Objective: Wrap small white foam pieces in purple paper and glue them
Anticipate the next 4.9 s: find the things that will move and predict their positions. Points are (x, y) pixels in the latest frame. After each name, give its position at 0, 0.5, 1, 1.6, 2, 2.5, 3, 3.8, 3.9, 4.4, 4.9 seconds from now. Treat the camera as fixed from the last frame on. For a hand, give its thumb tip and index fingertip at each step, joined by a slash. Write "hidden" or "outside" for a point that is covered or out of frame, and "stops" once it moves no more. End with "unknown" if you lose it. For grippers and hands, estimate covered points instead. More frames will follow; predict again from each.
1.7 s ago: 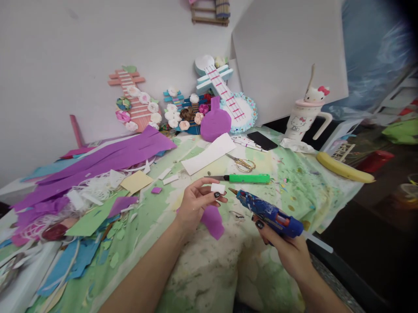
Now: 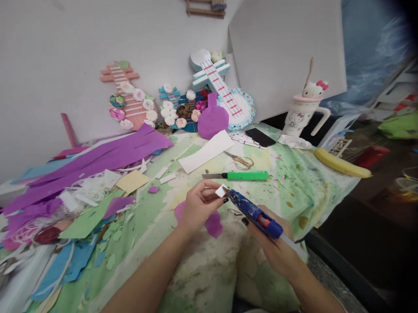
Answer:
blue hot glue gun: (255, 214) (254, 217) (252, 221) (255, 216) (254, 222) (259, 218) (254, 223) (252, 222) (250, 219) (282, 180) (285, 180)
right hand: (249, 221)/(252, 226) (247, 223)/(251, 231) (246, 228)/(255, 237) (249, 223)/(255, 232) (248, 229)/(256, 239) (250, 225)/(258, 234) (246, 229)/(257, 240) (246, 226)/(251, 232) (246, 226)/(250, 231) (282, 190)/(287, 184) (252, 197)/(247, 187)

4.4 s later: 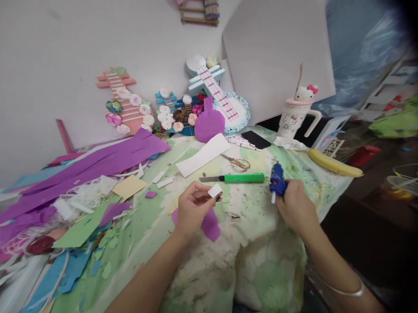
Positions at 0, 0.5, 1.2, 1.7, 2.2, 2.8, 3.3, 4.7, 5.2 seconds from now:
small white foam piece: (215, 190) (217, 192) (222, 198) (230, 191) (192, 166) (174, 201) (179, 205) (177, 211) (178, 211)
left hand: (220, 197)/(210, 192) (222, 200)/(214, 192) (227, 206)/(218, 197) (224, 210)/(220, 197) (210, 234)/(193, 210) (213, 238)/(193, 212) (201, 241)/(181, 216) (196, 252)/(187, 225) (195, 244)/(184, 224)
right hand: (278, 191)/(282, 185) (248, 199)/(243, 189) (225, 204)/(225, 195) (232, 194)/(233, 187) (194, 167)/(194, 163) (177, 204)/(176, 201) (184, 206)/(174, 205) (182, 210)/(175, 211) (183, 211)/(176, 211)

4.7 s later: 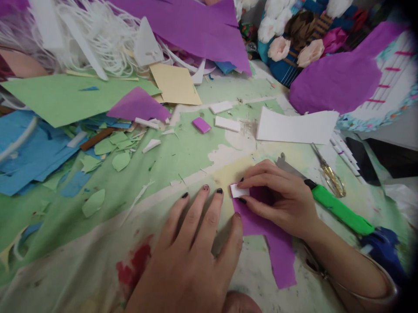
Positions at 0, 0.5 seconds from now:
left hand: (245, 285)/(241, 222) (256, 283)/(237, 218)

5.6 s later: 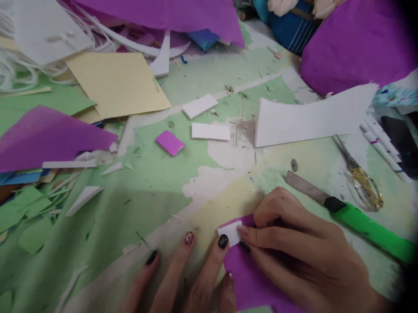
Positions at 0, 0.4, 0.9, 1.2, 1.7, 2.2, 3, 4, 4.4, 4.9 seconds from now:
small white foam piece: (230, 233) (231, 233) (231, 234) (232, 237) (231, 233) (238, 255) (234, 240) hidden hidden hidden
notched purple paper scrap: (256, 278) (256, 278) (256, 278) (256, 278) (256, 278) (256, 278) (272, 265) hidden hidden hidden
right hand: (255, 237)/(244, 248) (257, 237)/(246, 252) (257, 240)/(247, 253) (263, 242)/(245, 252) (263, 248)/(251, 263) (272, 263)/(254, 272) (323, 222)/(315, 206) unknown

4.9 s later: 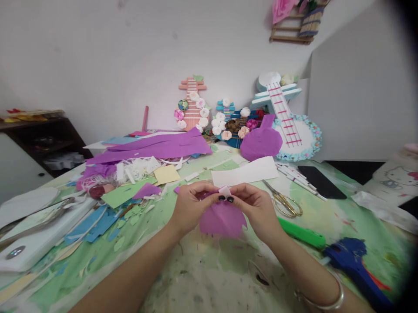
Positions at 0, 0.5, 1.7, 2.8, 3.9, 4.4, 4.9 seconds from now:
notched purple paper scrap: (223, 217) (224, 212) (213, 225) (223, 204) (228, 213) (231, 214) (231, 208)
left hand: (225, 195)/(222, 195) (226, 195)/(222, 194) (225, 196)/(225, 193) (220, 189)/(219, 187) (231, 205)/(231, 202) (230, 205)/(224, 201) (230, 202)/(231, 197)

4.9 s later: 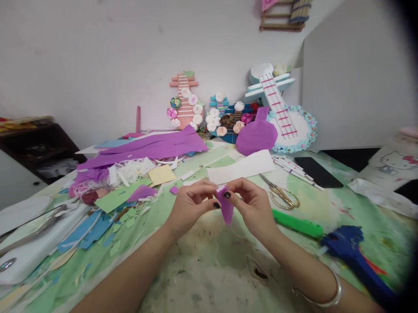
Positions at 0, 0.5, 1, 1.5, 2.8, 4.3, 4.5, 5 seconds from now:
blue hot glue gun: (348, 250) (348, 250) (348, 250) (348, 250) (348, 250) hidden outside (309, 274)
notched purple paper scrap: (226, 204) (222, 211) (222, 213) (222, 214) (219, 266) (222, 262) (223, 267) (222, 268)
left hand: (223, 199)/(224, 194) (216, 190)/(220, 190) (217, 191)/(219, 193) (220, 193)/(219, 190) (234, 241)/(232, 238) (234, 237)/(234, 237) (235, 239)/(235, 247) (231, 238)/(230, 249)
right hand: (224, 191)/(227, 195) (226, 189)/(225, 195) (218, 196)/(221, 198) (220, 199)/(223, 202) outside unknown

